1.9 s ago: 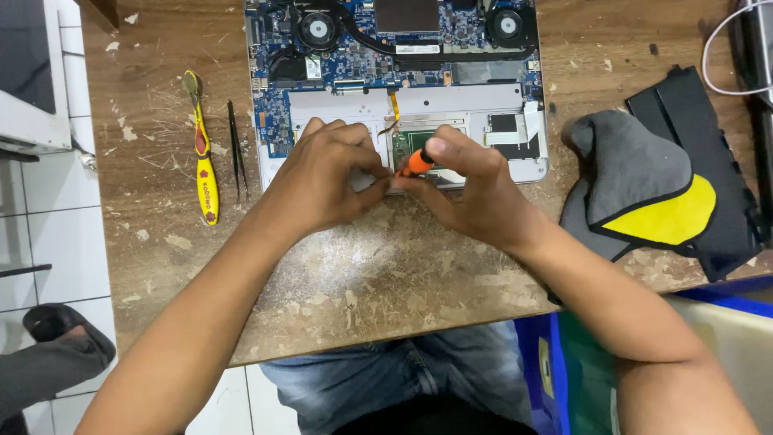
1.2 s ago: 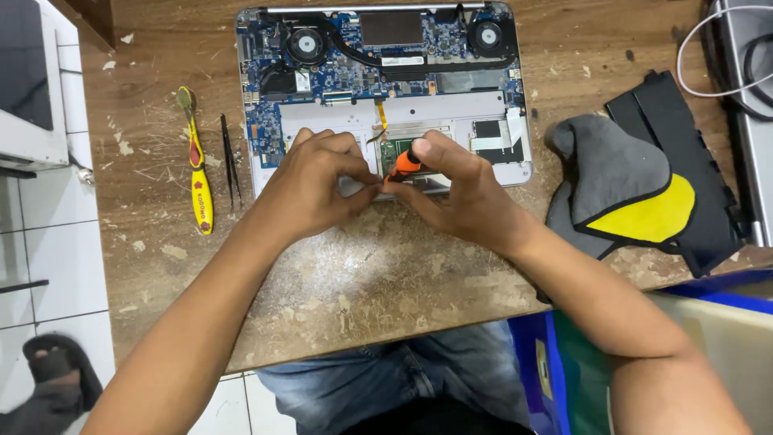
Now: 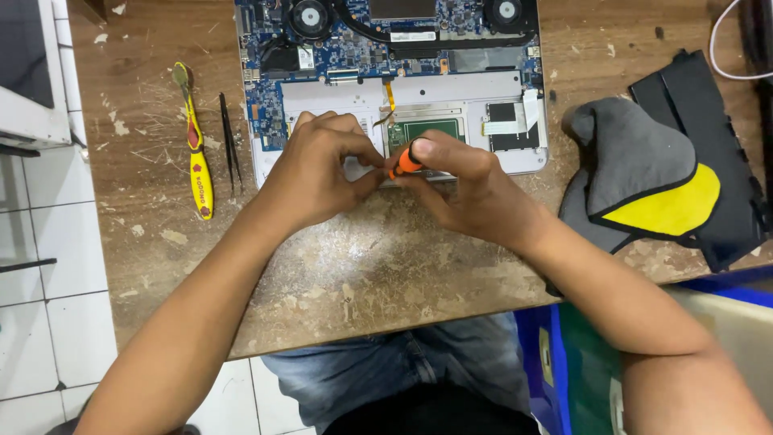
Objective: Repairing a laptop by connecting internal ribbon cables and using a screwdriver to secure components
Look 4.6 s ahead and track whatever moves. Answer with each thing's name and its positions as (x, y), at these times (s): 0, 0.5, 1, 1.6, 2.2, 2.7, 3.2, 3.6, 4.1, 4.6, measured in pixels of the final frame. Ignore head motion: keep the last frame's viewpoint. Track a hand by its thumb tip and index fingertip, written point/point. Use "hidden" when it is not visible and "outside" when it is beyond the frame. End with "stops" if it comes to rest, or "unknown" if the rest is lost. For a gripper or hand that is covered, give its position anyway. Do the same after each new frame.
orange and black screwdriver: (407, 161) (437, 140) (458, 124) (462, 109) (444, 94) (440, 99) (451, 104) (458, 105) stops
left hand: (381, 178)/(381, 173) (379, 176)/(381, 170) (389, 173)/(383, 173) (377, 144)/(362, 153) (356, 121)/(358, 96) (356, 122)/(356, 90) (370, 126)/(366, 98) (377, 130)/(379, 118) stops
right hand: (397, 182)/(419, 144) (417, 171)/(478, 104) (425, 155)/(494, 96) (446, 119)/(511, 94) (447, 107)/(489, 57) (444, 111)/(471, 72) (458, 107)/(482, 68) (469, 101)/(489, 68) stops

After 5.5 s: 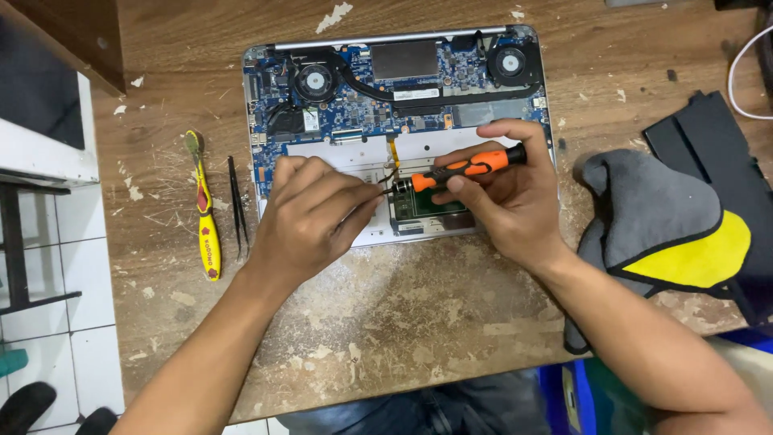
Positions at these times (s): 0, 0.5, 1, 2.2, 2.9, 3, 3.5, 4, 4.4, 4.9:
orange and black screwdriver: (459, 169) (513, 143) (530, 137) (514, 147) (509, 151) (505, 156) (506, 168) (499, 182) (495, 178) (506, 167)
left hand: (381, 199)/(377, 192) (410, 235)/(405, 197) (416, 249)/(419, 221) (478, 300)/(483, 226) stops
right hand: (456, 183)/(484, 138) (502, 150)/(559, 101) (504, 153)/(575, 100) (491, 170)/(537, 116) (488, 176)/(529, 130) (490, 184)/(525, 136) (497, 186)/(523, 150) (500, 191)/(495, 173) (495, 188)/(491, 185) (485, 184)/(520, 148)

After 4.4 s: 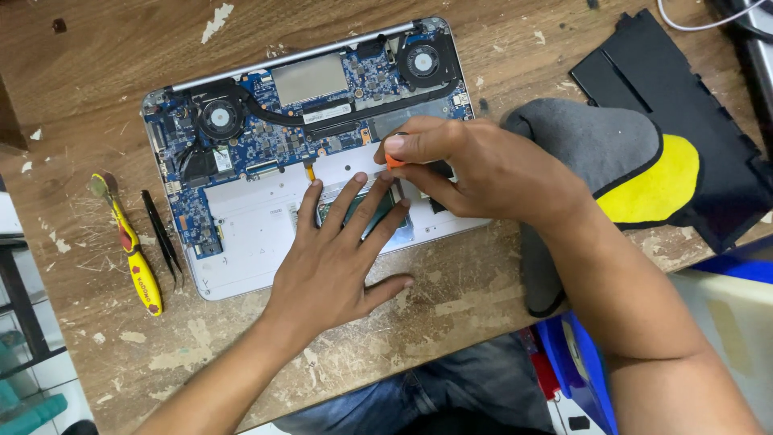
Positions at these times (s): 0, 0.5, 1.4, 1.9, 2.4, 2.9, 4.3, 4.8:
orange and black screwdriver: (394, 158) (400, 145) (384, 152) (376, 156) (395, 138) (394, 136) (402, 126) (390, 147)
left hand: (416, 282)/(404, 205) (416, 281)/(406, 203) (414, 280)/(403, 205) (393, 253)/(404, 228) (392, 260)/(398, 242) (390, 256)/(392, 246) (385, 255)/(392, 245) (377, 265)/(355, 255)
right hand: (395, 169)/(393, 166) (394, 165)/(395, 125) (389, 171)/(379, 131) (378, 169)/(371, 138) (392, 164)/(398, 114) (392, 165)/(396, 108) (380, 158)/(419, 89) (373, 169)/(402, 91)

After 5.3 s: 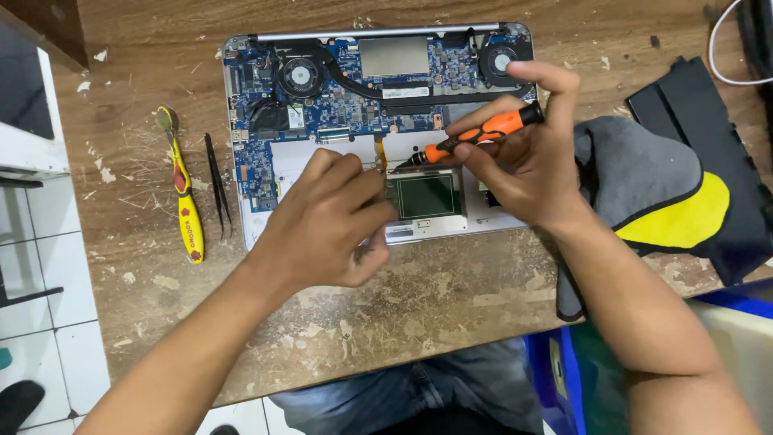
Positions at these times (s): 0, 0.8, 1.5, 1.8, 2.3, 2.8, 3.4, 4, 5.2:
orange and black screwdriver: (473, 135) (450, 136) (431, 146) (422, 153) (415, 159) (428, 152) (440, 153) (448, 149) (458, 147)
left hand: (381, 226)/(376, 224) (354, 201)/(340, 221) (335, 167)/(322, 175) (335, 166)/(321, 176) (338, 164)/(324, 177) (359, 169)/(338, 160) (360, 166)/(348, 167) stops
right hand: (458, 148)/(507, 83) (452, 147)/(470, 114) (436, 158)/(447, 141) (427, 166)/(437, 145) (417, 171)/(424, 154) (446, 164)/(461, 153) (454, 161)/(470, 152) (461, 159)/(478, 142) (475, 148)/(490, 130)

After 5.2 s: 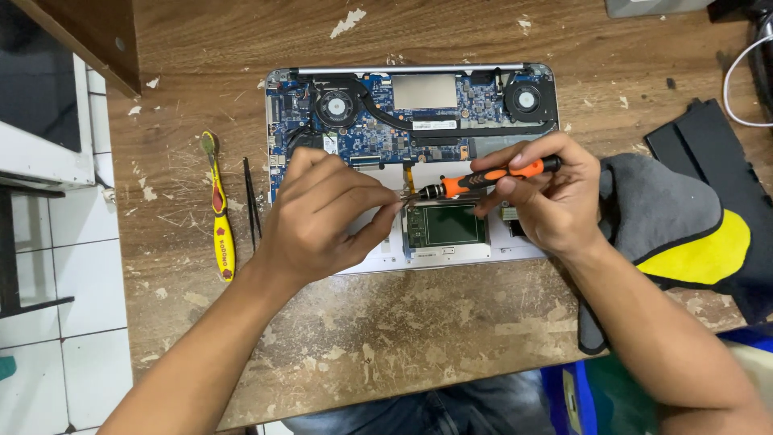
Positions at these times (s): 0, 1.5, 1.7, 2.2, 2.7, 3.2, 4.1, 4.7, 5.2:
orange and black screwdriver: (486, 180) (517, 156) (516, 158) (494, 159) (480, 166) (482, 165) (473, 172) (472, 165) (473, 163)
left hand: (399, 199)/(389, 200) (426, 238)/(426, 212) (437, 266)/(442, 226) stops
right hand: (502, 182)/(517, 166) (510, 160)/(580, 105) (502, 169)/(571, 131) (477, 178)/(527, 134) (471, 186)/(502, 146) (450, 187)/(500, 148) (440, 187)/(487, 155) (446, 192)/(488, 146) (461, 187)/(492, 144)

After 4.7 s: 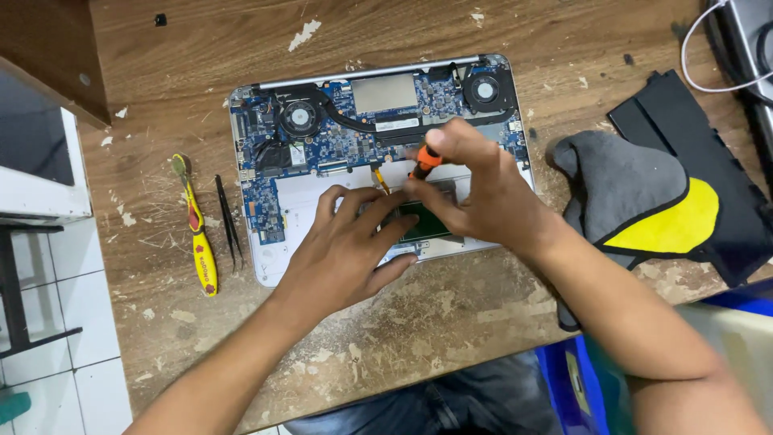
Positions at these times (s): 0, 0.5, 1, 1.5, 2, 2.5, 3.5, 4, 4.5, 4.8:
orange and black screwdriver: (426, 158) (427, 156) (430, 156) (428, 167) (449, 151) (454, 151) (440, 155) (432, 162) (463, 162) (422, 178)
left hand: (413, 258)/(413, 219) (415, 257)/(413, 220) (413, 257)/(412, 220) (415, 257)/(412, 224) (410, 250)/(400, 211) (410, 247)/(404, 195) (404, 239)/(393, 181) (374, 213)/(372, 175) (339, 198)/(335, 179) (322, 194)/(338, 174)
right hand: (409, 187)/(433, 139) (423, 181)/(438, 136) (424, 184)/(445, 138) (415, 184)/(439, 155) (427, 178)/(470, 130) (429, 176)/(474, 124) (425, 181)/(457, 139) (415, 184)/(447, 147) (461, 162)/(499, 126) (414, 182)/(436, 177)

